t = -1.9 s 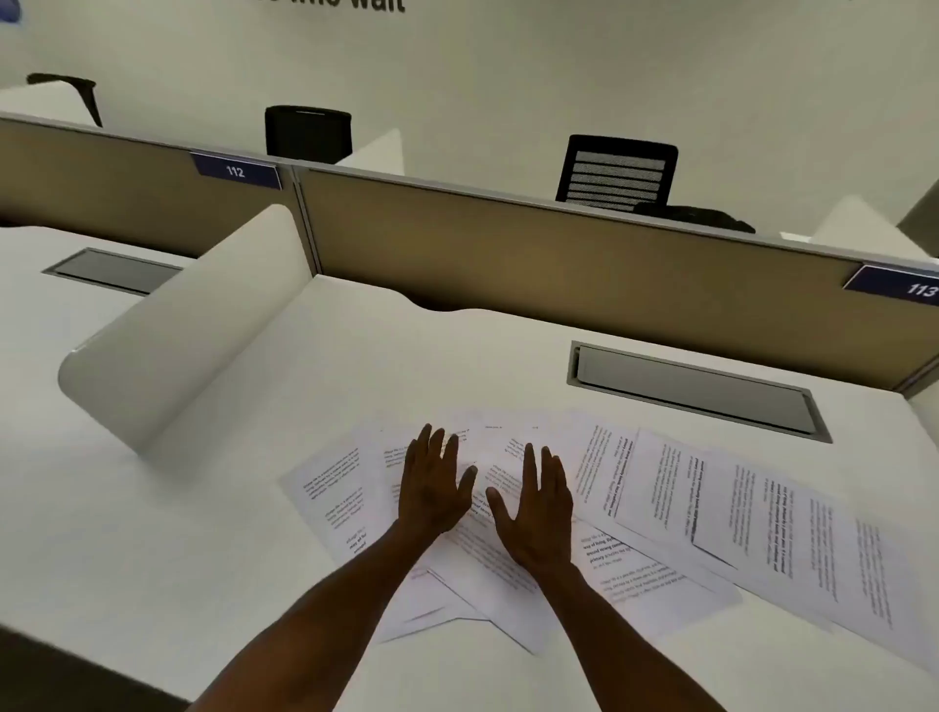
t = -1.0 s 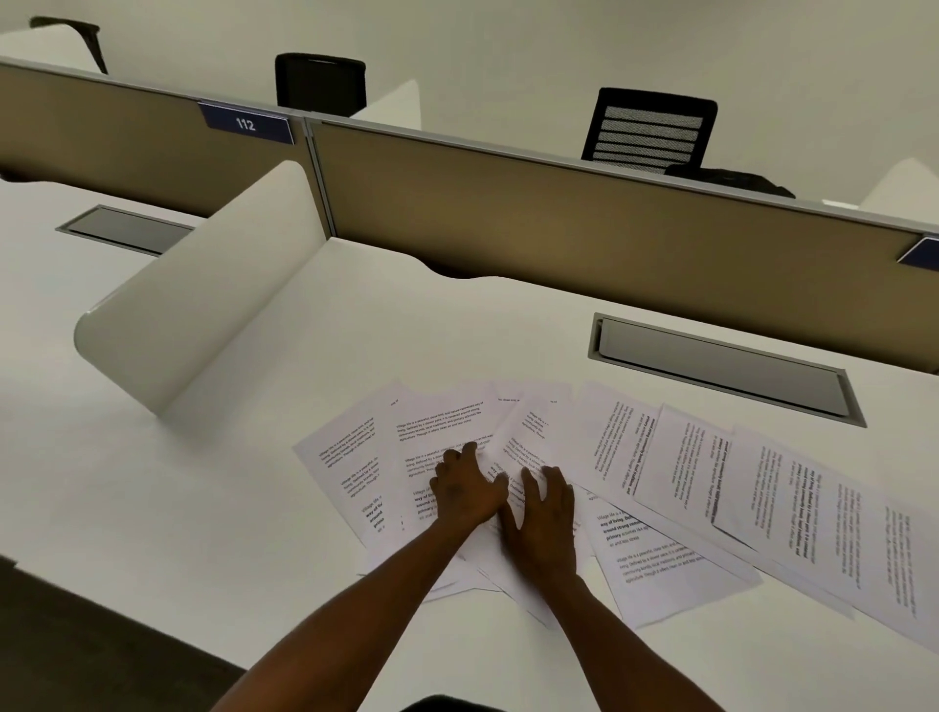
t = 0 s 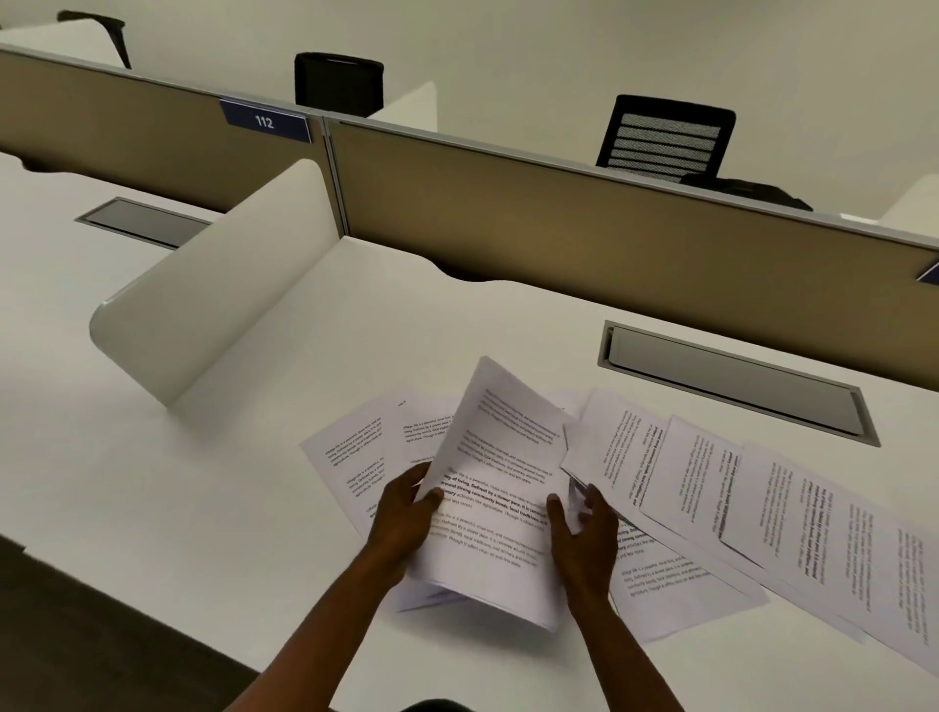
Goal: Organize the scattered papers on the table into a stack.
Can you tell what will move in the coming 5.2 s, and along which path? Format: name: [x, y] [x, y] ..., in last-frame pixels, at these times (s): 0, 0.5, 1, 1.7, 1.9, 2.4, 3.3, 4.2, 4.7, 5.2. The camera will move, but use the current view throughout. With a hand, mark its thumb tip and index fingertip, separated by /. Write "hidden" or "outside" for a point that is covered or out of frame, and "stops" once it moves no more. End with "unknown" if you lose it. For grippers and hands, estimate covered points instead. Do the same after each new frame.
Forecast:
stack of printed papers: [491, 492] [505, 491] [526, 494] [470, 503] [469, 502] [471, 501] [498, 465] [419, 495] [422, 496] [456, 501]
printed paper sheet: [423, 448] [423, 448] [406, 489] [377, 483] [380, 480] [379, 473] hidden hidden hidden hidden
printed paper sheet: [355, 467] [355, 467] [355, 467] [355, 467] [355, 467] [355, 467] [355, 467] [355, 467] [335, 444] hidden
left hand: [440, 488]/[441, 459] [424, 514]/[410, 501] [431, 536]/[387, 491] [432, 508]/[377, 487] [425, 495]/[382, 488] [431, 491]/[397, 470] [486, 488]/[470, 437] [393, 504]/[376, 486] [388, 493]/[368, 463] [404, 488]/[407, 456]
right hand: [550, 498]/[583, 483] [562, 491]/[567, 471] [578, 496]/[584, 472] [517, 490]/[529, 466] [517, 489]/[530, 468] [515, 489]/[523, 469] [547, 453]/[516, 453] [461, 480]/[467, 442] [452, 475]/[470, 442] [496, 488]/[499, 477]

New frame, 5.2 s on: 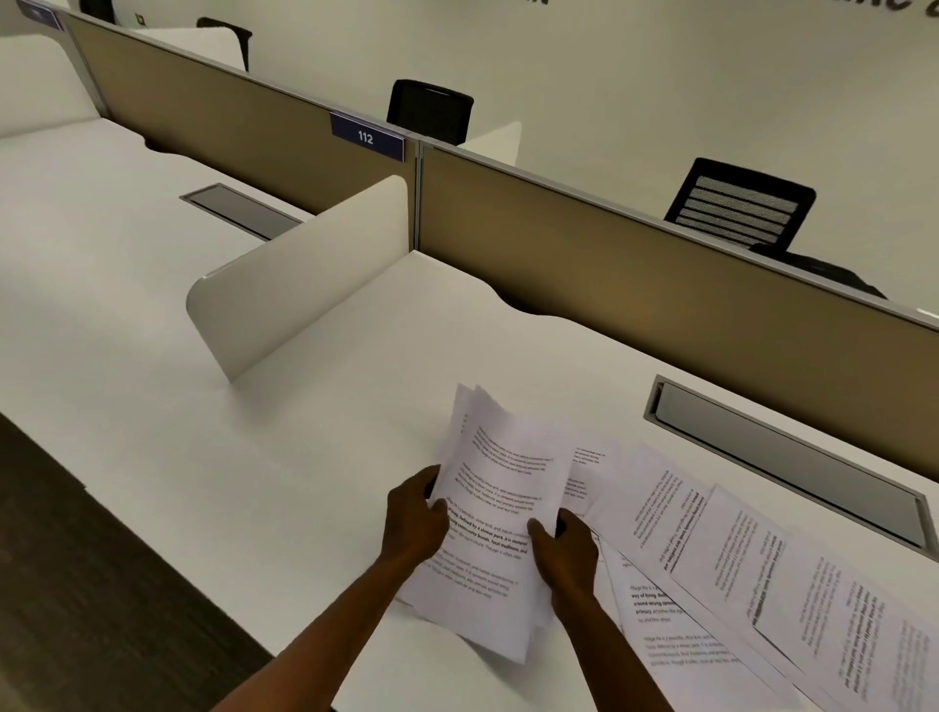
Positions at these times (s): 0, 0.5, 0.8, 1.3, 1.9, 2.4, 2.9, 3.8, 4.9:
stack of printed papers: [491, 526] [492, 534] [492, 532] [464, 530] [483, 532] [440, 511] [413, 495] stops
printed paper sheet: [587, 477] [587, 477] [587, 477] [587, 477] [587, 477] [587, 477] [576, 506] [526, 495] [419, 487]
printed paper sheet: hidden hidden hidden hidden hidden hidden hidden [594, 530] [548, 498]
left hand: [442, 502]/[449, 472] [463, 518]/[437, 472] [467, 515]/[443, 474] [460, 519]/[435, 484] [442, 490]/[432, 465] [393, 486]/[385, 432] [376, 479]/[352, 420] [473, 497]/[477, 469] [426, 490]/[402, 451]
right hand: [530, 522]/[534, 512] [515, 530]/[532, 515] [520, 520]/[539, 506] [472, 522]/[483, 477] [529, 541]/[537, 510] [490, 510]/[499, 486] [485, 559]/[517, 512] [464, 561]/[489, 515] [539, 530]/[546, 512]

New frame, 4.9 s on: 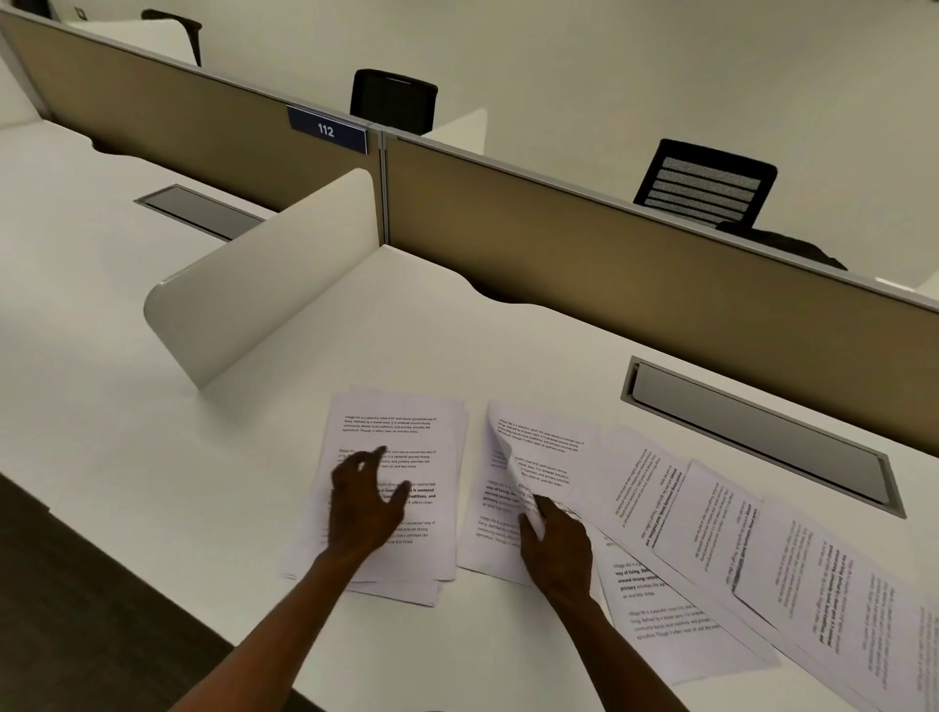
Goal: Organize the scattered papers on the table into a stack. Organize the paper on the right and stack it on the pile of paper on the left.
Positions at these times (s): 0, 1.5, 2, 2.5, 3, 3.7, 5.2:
printed paper sheet: [528, 484] [538, 471] [462, 453] [414, 485] [411, 480] [409, 484] hidden
bunch of printed papers: [763, 555] [763, 555] [763, 555] [763, 555] [763, 555] [763, 555] [741, 570]
left hand: [407, 486]/[380, 449] [499, 479]/[490, 432] [428, 456]/[414, 416] [369, 478]/[339, 444] [371, 496]/[340, 465] [550, 525]/[543, 478] [632, 513]/[609, 496]
right hand: [521, 517]/[528, 499] [510, 516]/[538, 492] [498, 484]/[490, 477] [461, 490]/[468, 462] [447, 495]/[483, 471] [627, 550]/[663, 534] [674, 592]/[698, 582]

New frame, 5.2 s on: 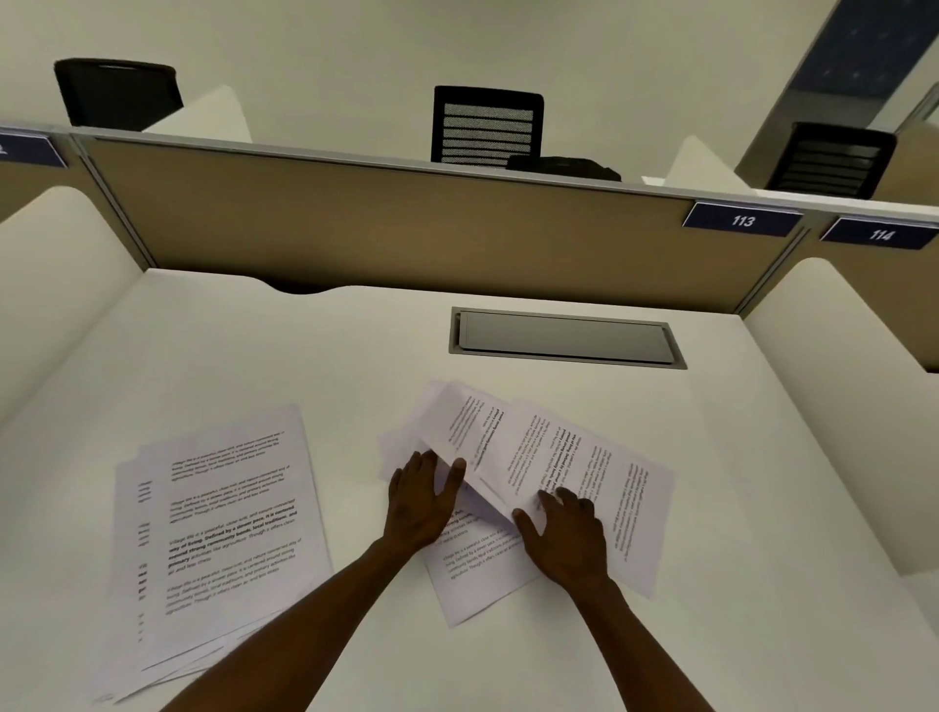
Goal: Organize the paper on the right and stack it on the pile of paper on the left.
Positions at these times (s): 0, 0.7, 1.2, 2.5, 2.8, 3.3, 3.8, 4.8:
bunch of printed papers: [550, 473] [506, 482] [499, 495] [485, 497] [490, 501] [494, 498] [523, 475] [500, 484]
left hand: [459, 461]/[447, 450] [453, 490]/[418, 436] [472, 487]/[455, 456] [432, 458]/[432, 457] [430, 465]/[429, 454] [438, 461]/[440, 465] [484, 511]/[459, 490] [452, 487]/[407, 478]
right hand: [518, 512]/[541, 491] [544, 487]/[576, 442] [533, 492]/[561, 459] [535, 479]/[542, 466] [537, 465]/[545, 471] [543, 486]/[549, 467] [574, 443]/[570, 432] [512, 442]/[539, 415]

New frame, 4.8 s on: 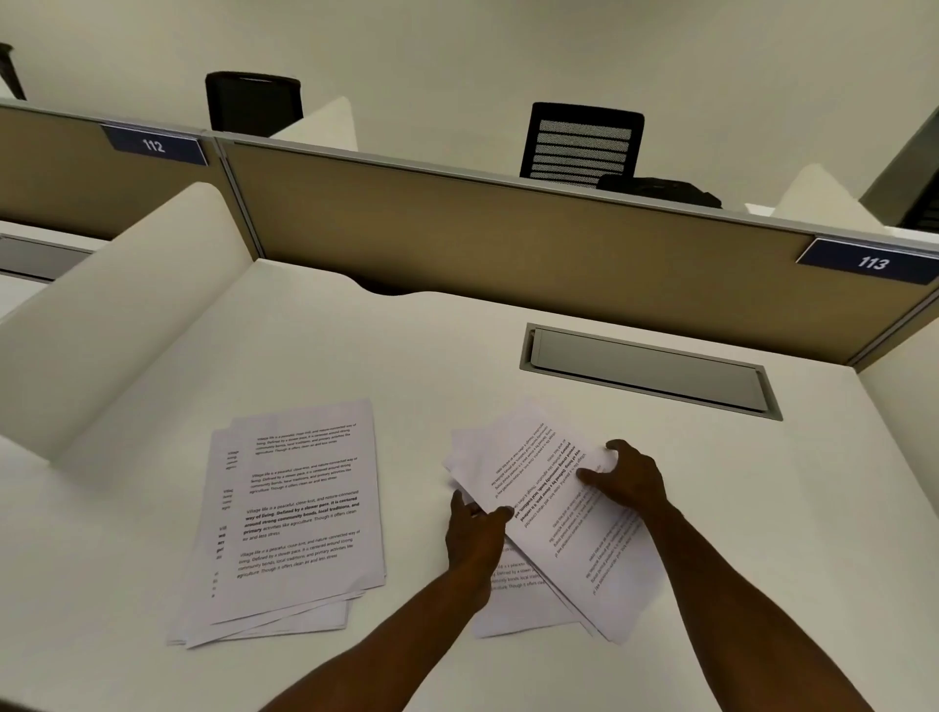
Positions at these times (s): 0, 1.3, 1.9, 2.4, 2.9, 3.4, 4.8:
bunch of printed papers: [560, 514] [511, 432] [386, 482] [298, 482] [283, 495] [271, 497] [271, 497]
printed paper sheet: [521, 595] [521, 595] [521, 595] [521, 595] [521, 595] [494, 523] [355, 525]
left hand: [511, 508]/[466, 490] [469, 408]/[478, 408] [340, 473]/[331, 441] [258, 489]/[235, 471] [241, 518]/[205, 497] [398, 512]/[387, 480] [447, 511]/[441, 470]
right hand: [576, 471]/[608, 447] [606, 367]/[655, 328] [449, 459]/[462, 430] [355, 463]/[370, 432] [349, 503]/[374, 465] [537, 520]/[600, 499] [465, 485]/[453, 506]

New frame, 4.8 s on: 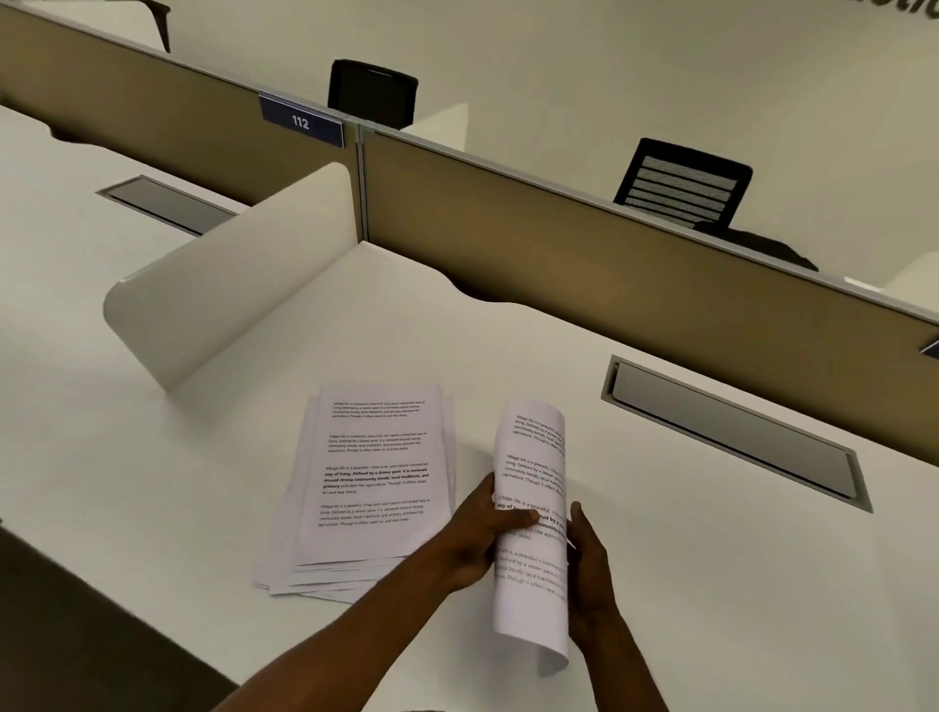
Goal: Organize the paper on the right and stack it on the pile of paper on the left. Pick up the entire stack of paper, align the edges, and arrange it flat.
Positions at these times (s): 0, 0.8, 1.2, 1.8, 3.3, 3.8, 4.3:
stack of printed papers: [370, 487] [370, 487] [375, 483] [377, 485] [420, 456] [500, 454] [525, 445]
printed paper sheet: [531, 526] [387, 467] [385, 463] [387, 464] hidden hidden hidden
left hand: [545, 526]/[536, 484] [360, 452]/[325, 436] [358, 464]/[306, 450] [336, 459]/[293, 463] [391, 444]/[391, 426] [465, 444]/[449, 412] [466, 448]/[454, 415]
right hand: [557, 504]/[532, 520] [433, 446]/[466, 414] [420, 459]/[466, 433] [414, 492]/[457, 441] [482, 445]/[481, 426] [560, 467]/[569, 443] [557, 483]/[571, 461]

